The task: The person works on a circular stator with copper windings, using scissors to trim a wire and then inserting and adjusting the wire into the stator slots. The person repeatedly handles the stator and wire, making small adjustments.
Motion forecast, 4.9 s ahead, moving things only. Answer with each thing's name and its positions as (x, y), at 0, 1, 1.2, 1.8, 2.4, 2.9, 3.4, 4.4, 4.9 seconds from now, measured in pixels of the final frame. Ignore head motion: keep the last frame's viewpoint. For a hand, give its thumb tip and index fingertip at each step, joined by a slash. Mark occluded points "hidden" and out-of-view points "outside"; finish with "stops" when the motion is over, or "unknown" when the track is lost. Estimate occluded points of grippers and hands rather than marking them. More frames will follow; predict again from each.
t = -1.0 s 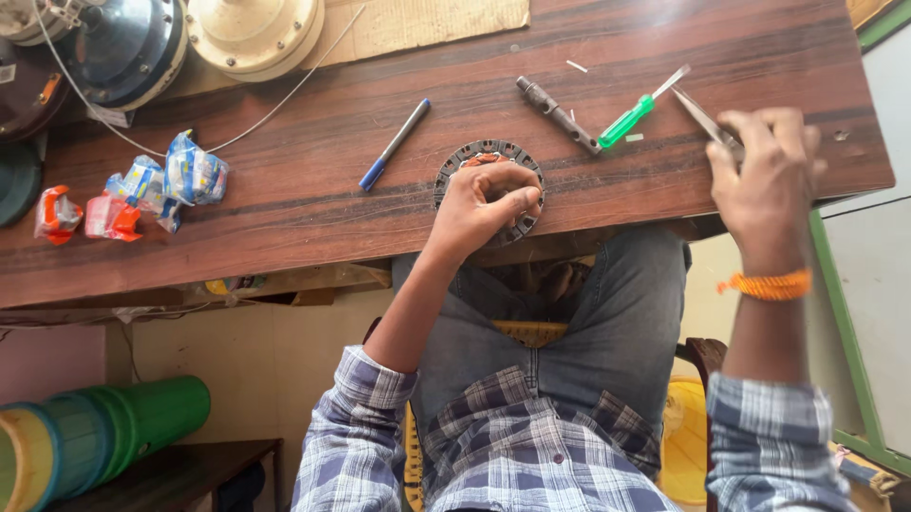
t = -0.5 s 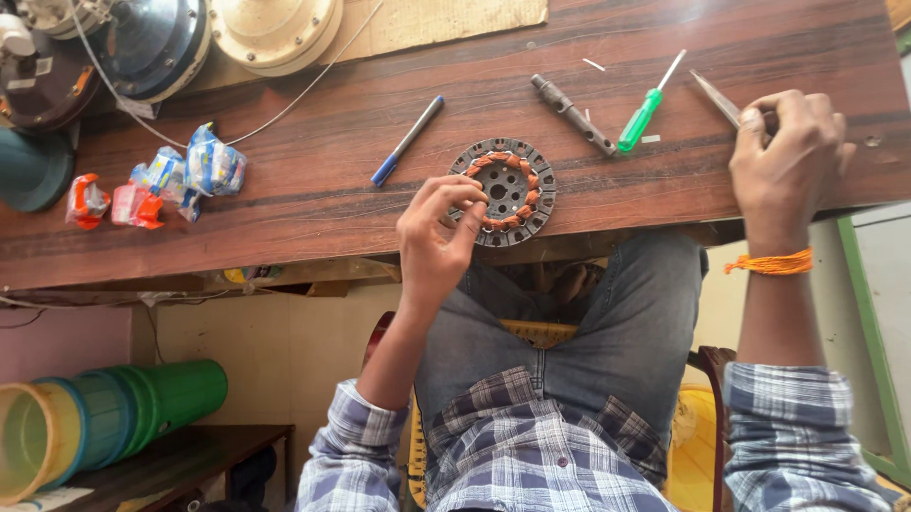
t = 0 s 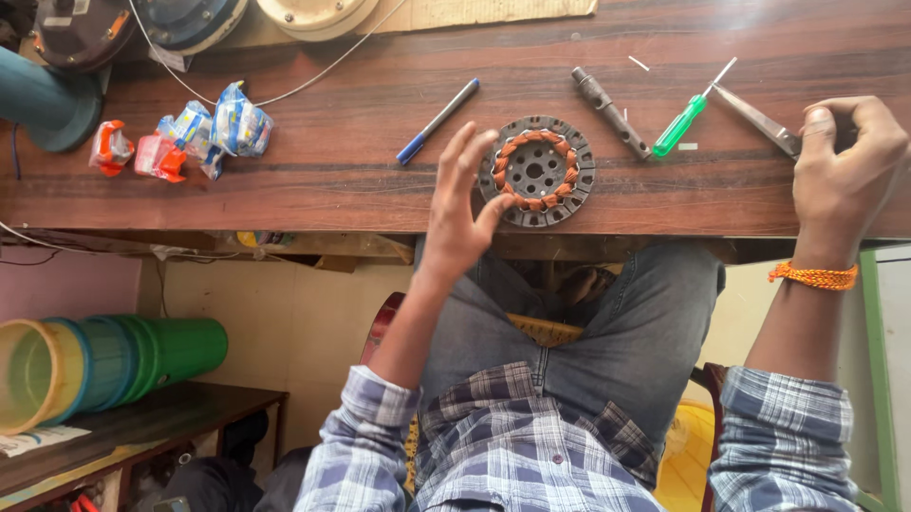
left hand: (513, 197)/(490, 134) (510, 150)/(521, 112) (517, 149)/(521, 130) (511, 155)/(534, 136) (512, 163)/(518, 139) (520, 173)/(539, 158) (526, 171)/(547, 159) (518, 187)/(540, 177) (516, 176)/(555, 152)
right hand: (824, 122)/(815, 121) (820, 120)/(808, 122) (818, 82)/(798, 93) (804, 130)/(793, 129) (810, 126)/(800, 130) (811, 123)/(804, 125) (809, 123)/(805, 127) (780, 106)/(770, 116) (809, 103)/(801, 113)

